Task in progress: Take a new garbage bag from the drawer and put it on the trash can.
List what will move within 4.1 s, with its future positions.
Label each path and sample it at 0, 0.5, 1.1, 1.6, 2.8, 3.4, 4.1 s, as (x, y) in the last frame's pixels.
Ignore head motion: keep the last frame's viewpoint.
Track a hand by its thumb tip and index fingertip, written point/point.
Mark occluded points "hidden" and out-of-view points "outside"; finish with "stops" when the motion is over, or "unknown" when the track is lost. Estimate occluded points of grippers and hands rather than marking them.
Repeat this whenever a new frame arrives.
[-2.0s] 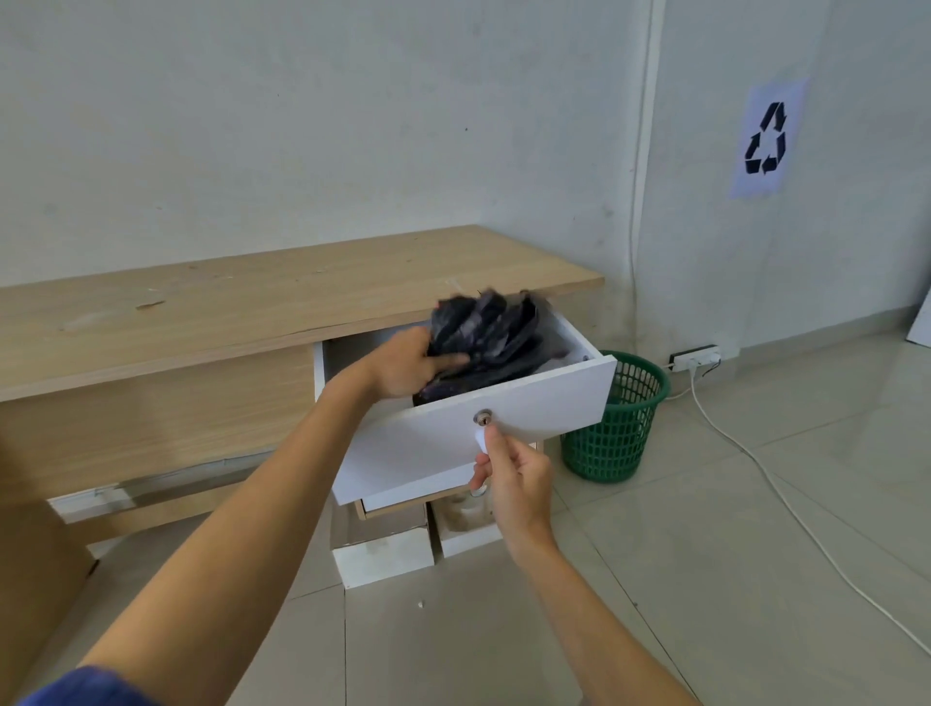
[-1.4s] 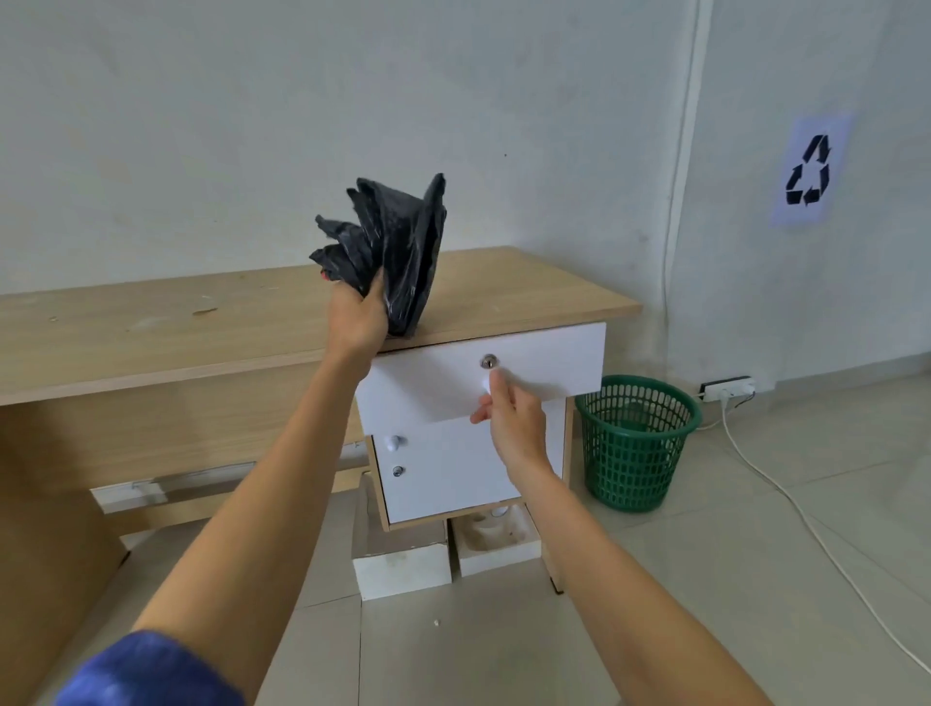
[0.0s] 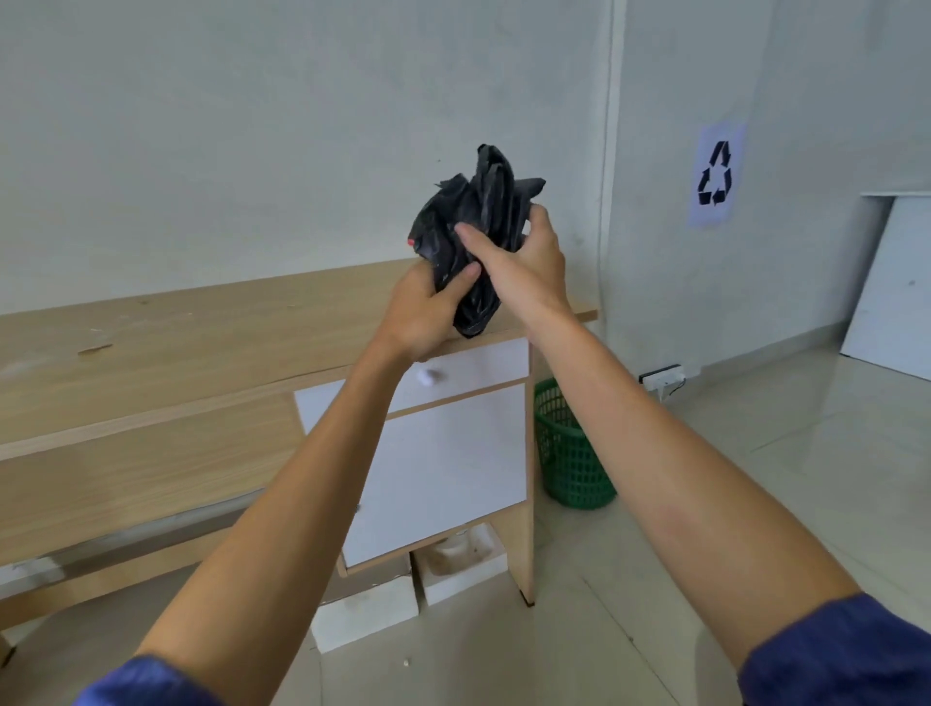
black garbage bag: (474, 233) (694, 267) (646, 309) (600, 355) (598, 365) (582, 370) (592, 370)
left hand: (475, 265)/(474, 255) (651, 267)/(659, 279) (609, 312)/(609, 310) (573, 362)/(575, 344) (574, 358)/(561, 333) (549, 352)/(554, 340) (553, 347)/(573, 340)
right hand: (460, 224)/(498, 213) (712, 265)/(714, 263) (669, 312)/(689, 290) (608, 336)/(609, 327) (595, 325)/(596, 332) (606, 349)/(586, 331) (601, 330)/(589, 333)

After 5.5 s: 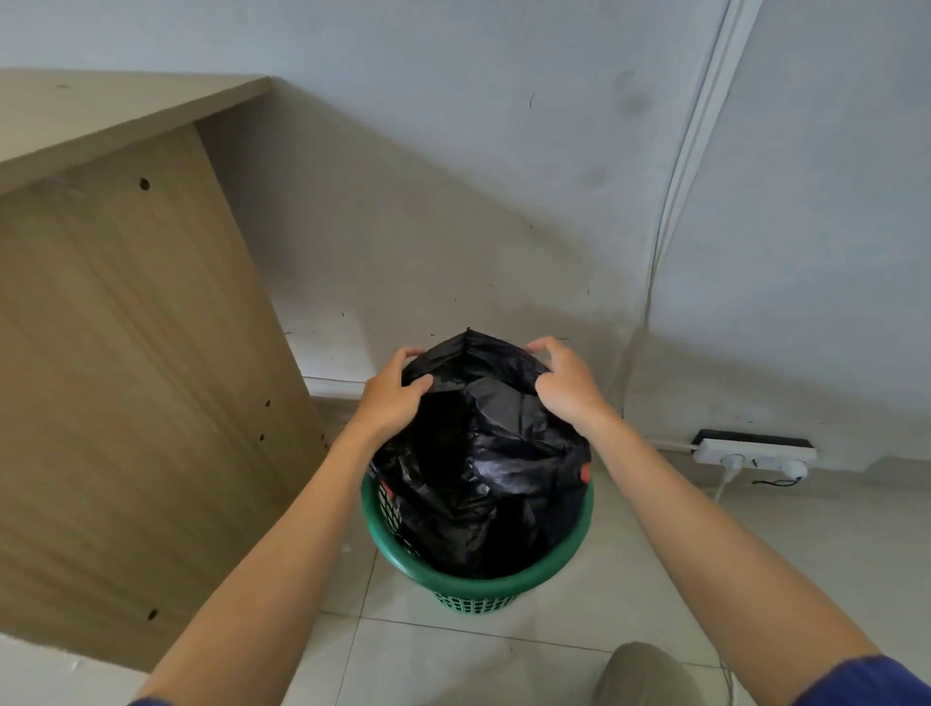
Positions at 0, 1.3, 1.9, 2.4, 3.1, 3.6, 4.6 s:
black garbage bag: (477, 454) (485, 477) (502, 481) (493, 472) (512, 471) (502, 469) (505, 487)
left hand: (423, 374)/(428, 353) (428, 408)/(425, 412) (431, 411)/(428, 418) (421, 411)/(419, 418) (440, 407)/(421, 407) (439, 491)/(455, 480) (394, 527)/(391, 534)
right hand: (550, 379)/(522, 354) (535, 412)/(586, 415) (601, 446)/(598, 454) (586, 428)/(588, 443) (627, 490)/(620, 479) (565, 513)/(578, 518) (612, 579)/(617, 570)

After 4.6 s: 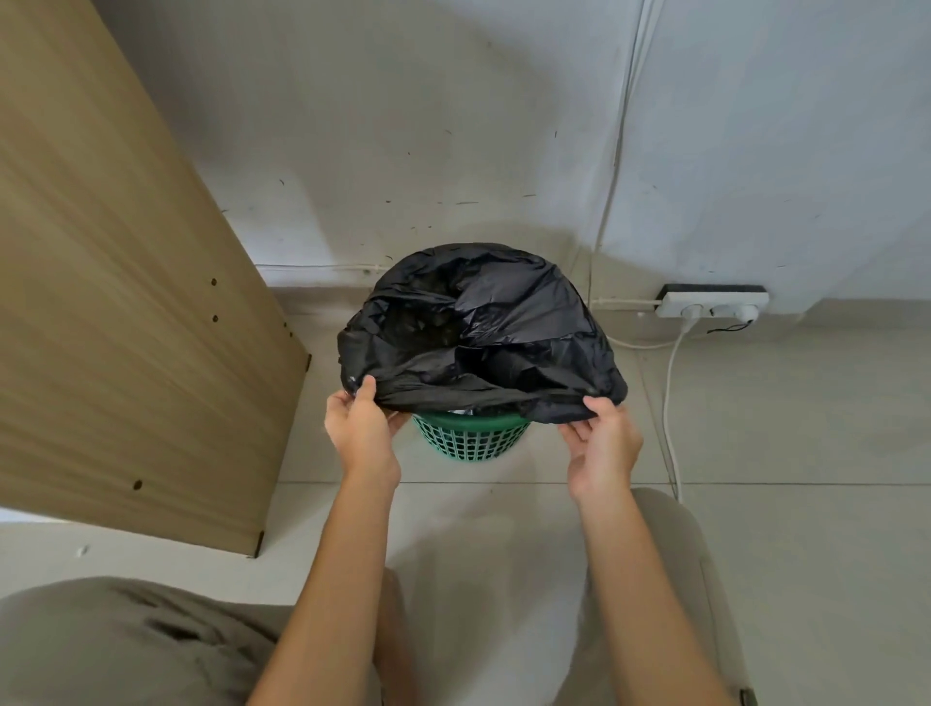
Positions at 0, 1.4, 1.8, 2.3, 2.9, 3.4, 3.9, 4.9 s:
black garbage bag: (477, 336) (485, 371) (483, 370) (482, 367) (487, 368) (475, 373) (475, 350) (473, 343)
left hand: (372, 385)/(370, 391) (426, 247)/(428, 270) (426, 247)/(411, 276) (410, 260)/(389, 281) (401, 276)/(375, 296) (373, 315)/(382, 344) (374, 352)/(373, 368) (451, 418)/(432, 419)
right hand: (579, 406)/(584, 398) (518, 246)/(517, 263) (523, 242)/(529, 272) (542, 257)/(545, 267) (587, 310)/(574, 313) (592, 337)/(575, 353) (569, 366)/(578, 357) (541, 413)/(559, 390)

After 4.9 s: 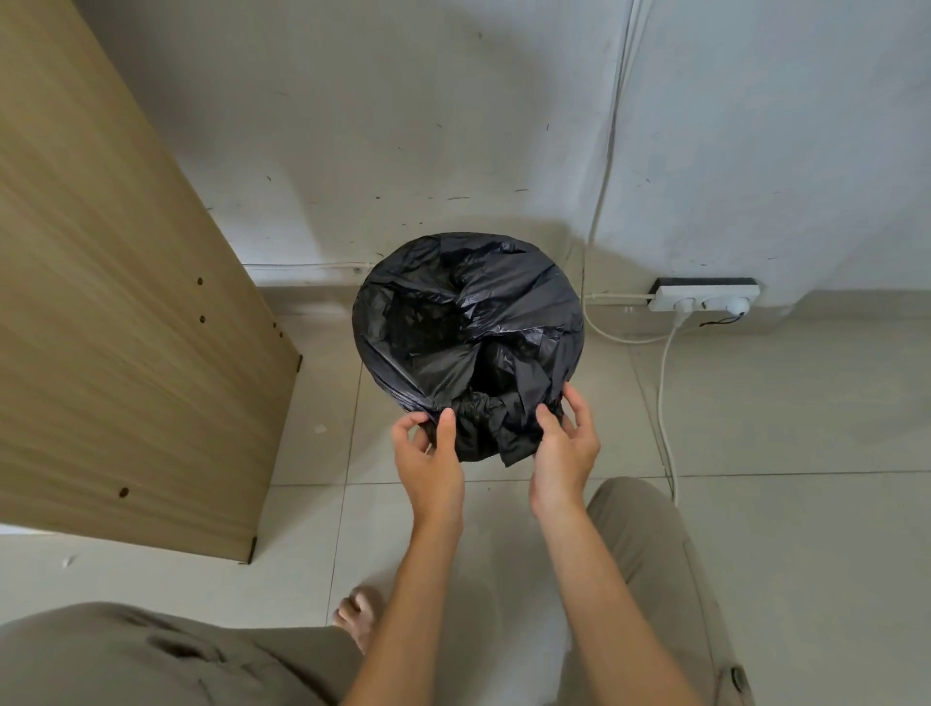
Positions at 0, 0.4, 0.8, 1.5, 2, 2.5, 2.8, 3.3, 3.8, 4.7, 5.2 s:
left hand: (448, 415)/(428, 417) (469, 418)/(457, 414) (473, 415)/(488, 433) (482, 408)/(500, 419) (486, 403)/(503, 422) (488, 403)/(503, 420) (489, 404)/(498, 419) (487, 402)/(494, 419) (490, 405)/(502, 418) (490, 405)/(493, 423) (490, 406)/(481, 417)
right hand: (539, 409)/(556, 385) (528, 414)/(533, 396) (523, 415)/(542, 409) (515, 424)/(517, 421) (518, 421)/(522, 416) (521, 431)/(541, 422) (515, 428)/(515, 421) (501, 438)/(514, 421) (513, 428)/(518, 429) (493, 429)/(502, 418) (495, 420)/(502, 414)

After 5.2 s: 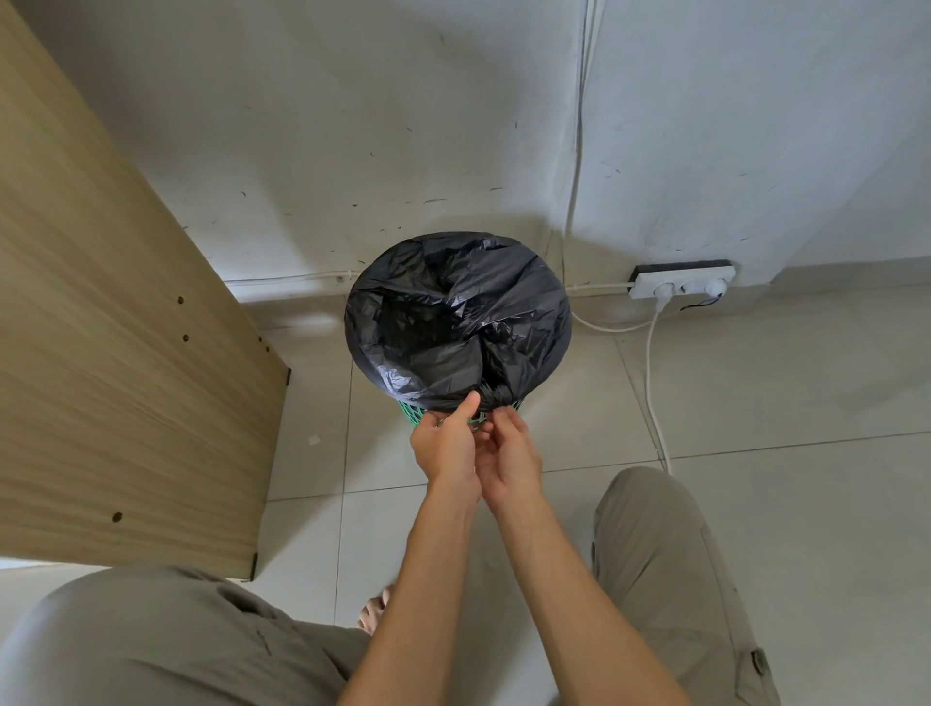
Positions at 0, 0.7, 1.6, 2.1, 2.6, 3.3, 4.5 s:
black garbage bag: (458, 322) (457, 319) (457, 307) (445, 305) (435, 331) (436, 348) (432, 357)
green mesh trash can: (458, 345) (458, 344) (460, 337) (448, 332) (438, 345) (436, 351) (432, 357)
left hand: (480, 402)/(471, 414) (436, 386)/(434, 400) (383, 357)/(393, 367) (361, 344)/(357, 356) (327, 336)/(329, 343) (317, 322)/(333, 330) (375, 256)/(369, 275)
right hand: (485, 416)/(492, 410) (502, 386)/(497, 395) (541, 343)/(545, 350) (539, 314)/(542, 325) (524, 286)/(522, 295) (494, 257)/(498, 281) (428, 247)/(428, 256)

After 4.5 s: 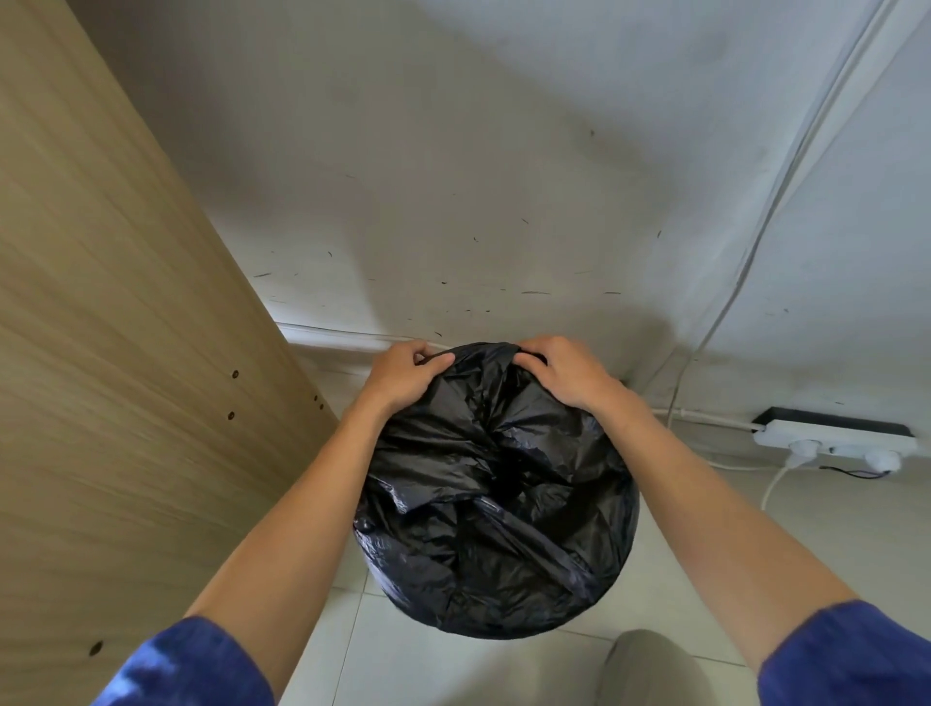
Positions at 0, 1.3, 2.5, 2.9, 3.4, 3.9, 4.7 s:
black garbage bag: (495, 488) (495, 495) (471, 530) (469, 530) (471, 530) (486, 520) (488, 482)
green mesh trash can: (495, 492) (495, 501) (471, 533) (468, 533) (471, 533) (486, 524) (488, 488)
left hand: (454, 353)/(442, 370) (482, 477)/(474, 442) (541, 393)/(547, 387) (544, 397)/(546, 391) (539, 394)/(539, 388) (484, 373)/(461, 381) (427, 363)/(411, 370)
right hand: (517, 354)/(514, 359) (525, 465)/(527, 436) (564, 401)/(553, 397) (555, 413)/(546, 417) (548, 411)/(543, 411) (535, 392)/(536, 373) (499, 335)/(497, 341)

